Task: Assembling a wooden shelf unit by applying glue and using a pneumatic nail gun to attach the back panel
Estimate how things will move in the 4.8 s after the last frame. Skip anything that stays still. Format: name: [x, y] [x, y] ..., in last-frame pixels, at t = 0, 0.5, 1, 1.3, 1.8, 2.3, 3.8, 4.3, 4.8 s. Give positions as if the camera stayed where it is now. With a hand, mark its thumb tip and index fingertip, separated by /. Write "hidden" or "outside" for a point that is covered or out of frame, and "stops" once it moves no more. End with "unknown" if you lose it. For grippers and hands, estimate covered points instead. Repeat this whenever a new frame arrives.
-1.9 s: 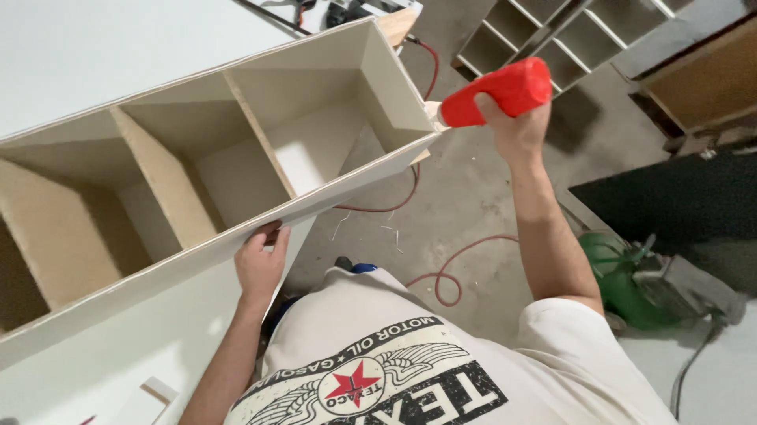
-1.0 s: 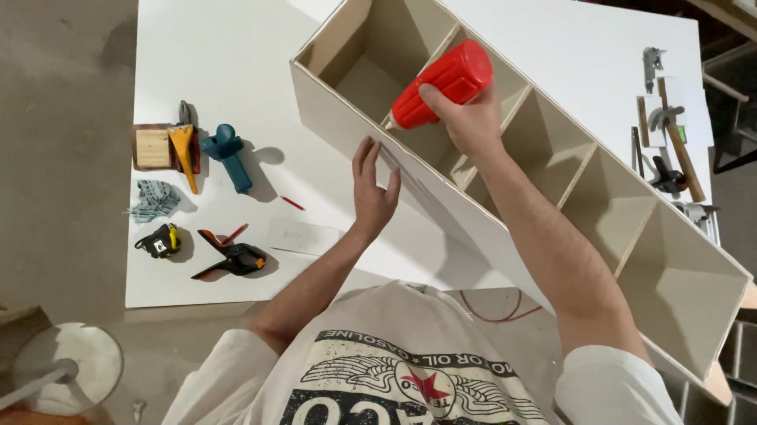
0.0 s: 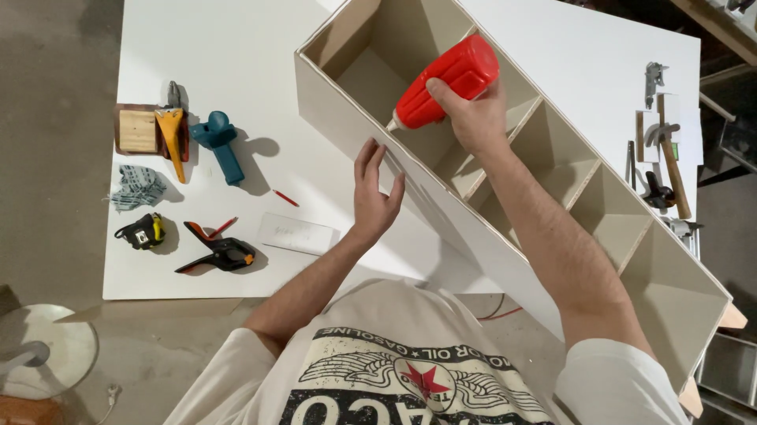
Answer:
red glue bottle: [447, 81] [459, 68] [475, 50] [485, 40] [502, 20] [517, 7] [562, 77] [524, 173] [523, 170]
left hand: [399, 174]/[383, 145] [399, 173]/[382, 145] [399, 174]/[383, 144] [399, 175]/[384, 144] [398, 175]/[382, 145] [398, 175]/[382, 146] [407, 194]/[398, 162] [437, 233]/[446, 216] [437, 233]/[445, 216]
right hand: [432, 82]/[448, 72] [446, 65]/[458, 56] [462, 47]/[488, 31] [474, 35]/[494, 19] [487, 17]/[512, 1] outside [544, 81]/[578, 57] [502, 181]/[527, 161] [501, 175]/[523, 157]

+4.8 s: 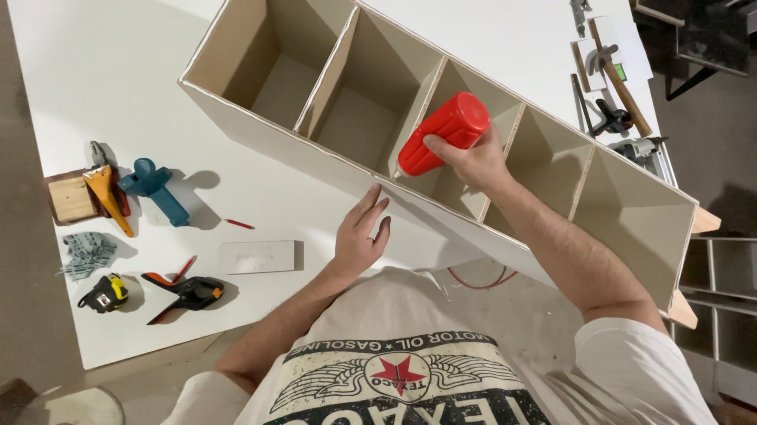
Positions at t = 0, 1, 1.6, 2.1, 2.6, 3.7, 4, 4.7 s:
red glue bottle: [444, 135] [468, 86] [483, 51] [497, 26] [507, 13] [532, 198] [532, 194] [542, 171]
left hand: [387, 217]/[388, 200] [385, 217]/[387, 201] [384, 217]/[386, 200] [382, 216]/[385, 200] [384, 216]/[386, 200] [458, 259]/[472, 245] stops
right hand: [425, 145]/[440, 121] [456, 88]/[469, 73] [471, 52]/[488, 35] [484, 26]/[504, 6] [494, 10]/outside [512, 206]/[535, 184] [514, 203]/[533, 180] [527, 173]/[548, 152]

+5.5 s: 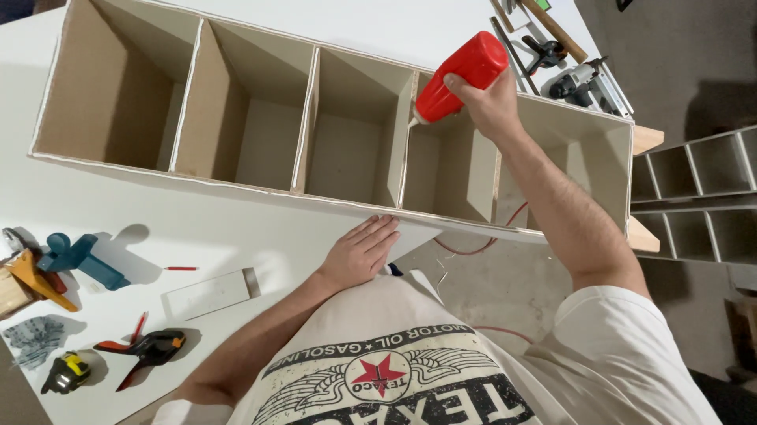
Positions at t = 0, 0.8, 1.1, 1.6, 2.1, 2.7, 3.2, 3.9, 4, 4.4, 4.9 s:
red glue bottle: [461, 78] [474, 22] [489, 27] [595, 191] [623, 206] [606, 194] [596, 167] [602, 117] [604, 110] [608, 83] [605, 54]
left hand: [389, 245]/[400, 231] [390, 242]/[402, 229] [389, 244]/[400, 231] [454, 271]/[467, 260] [493, 259]/[505, 247] [488, 258]/[499, 248] [483, 257]/[496, 245] [482, 252]/[496, 246] stops
right hand: [450, 80]/[463, 60] [461, 26]/[474, 6] [474, 33]/[491, 5] [539, 186]/[566, 161] [528, 197]/[542, 172] [525, 186]/[539, 164] [530, 164]/[542, 139] [547, 110]/[552, 95] [549, 103]/[552, 90] [556, 78]/[563, 61] [558, 49]/[569, 31]

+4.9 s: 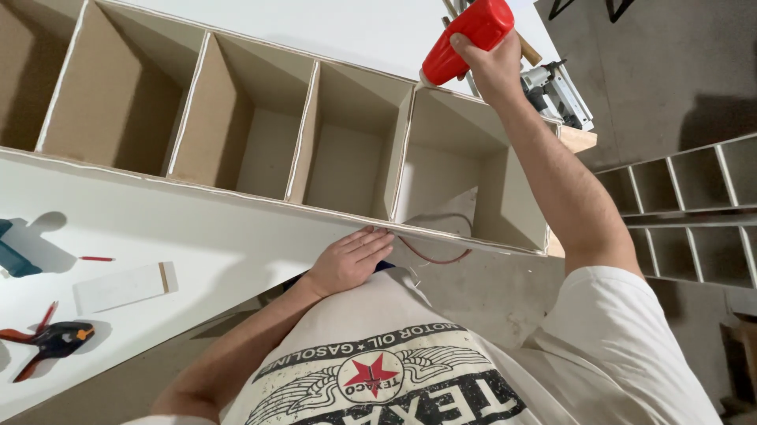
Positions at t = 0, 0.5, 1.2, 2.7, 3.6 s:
red glue bottle: [467, 40] [557, 121] [269, 352] outside outside
left hand: [381, 253]/[394, 247] [367, 270]/[378, 259] [291, 364]/[276, 333] outside outside
right hand: [457, 42]/[468, 23] [601, 122]/[559, 98] [285, 307]/[277, 333] [241, 371]/[244, 374] outside

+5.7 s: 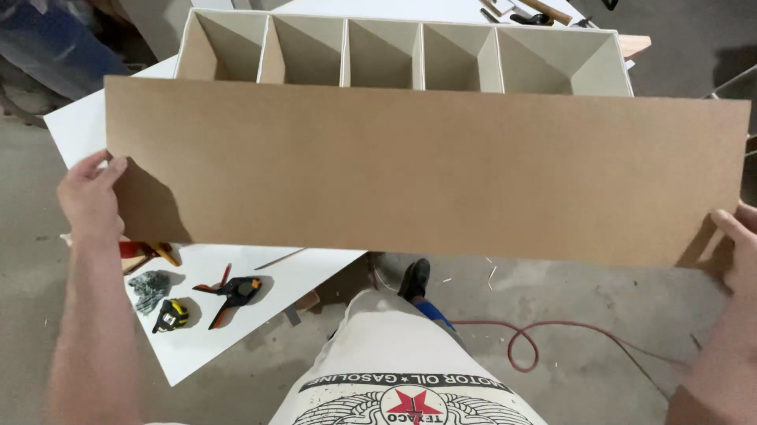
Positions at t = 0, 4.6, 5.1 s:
brown fiberboard back panel: [420, 171] [385, 91] [388, 91]
right hand: [715, 210]/[728, 202] [612, 67]/[614, 78] [658, 95]/[658, 92]

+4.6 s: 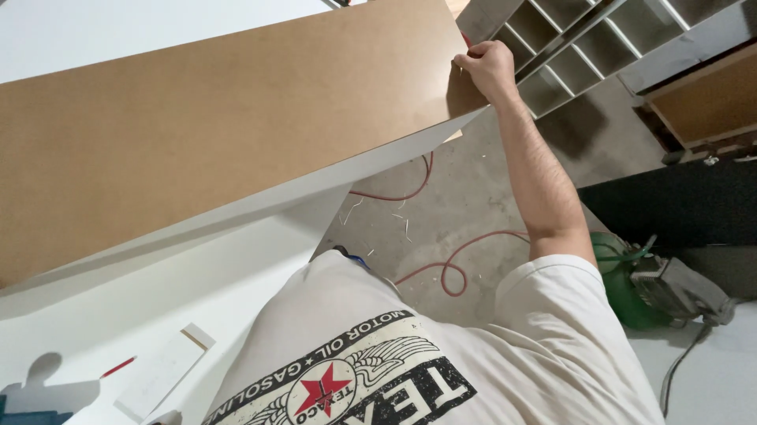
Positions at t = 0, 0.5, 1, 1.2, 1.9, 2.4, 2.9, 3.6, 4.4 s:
brown fiberboard back panel: [219, 132] [222, 134] [199, 147] [212, 146] [207, 152] [211, 150] [235, 155] stops
right hand: [456, 58]/[462, 70] [508, 89]/[506, 84] [488, 130]/[491, 120] [490, 133]/[492, 128] [485, 134]/[486, 129] [486, 131]/[489, 128] [505, 202]/[506, 199] [497, 121]/[493, 125] [419, 26]/[421, 16]

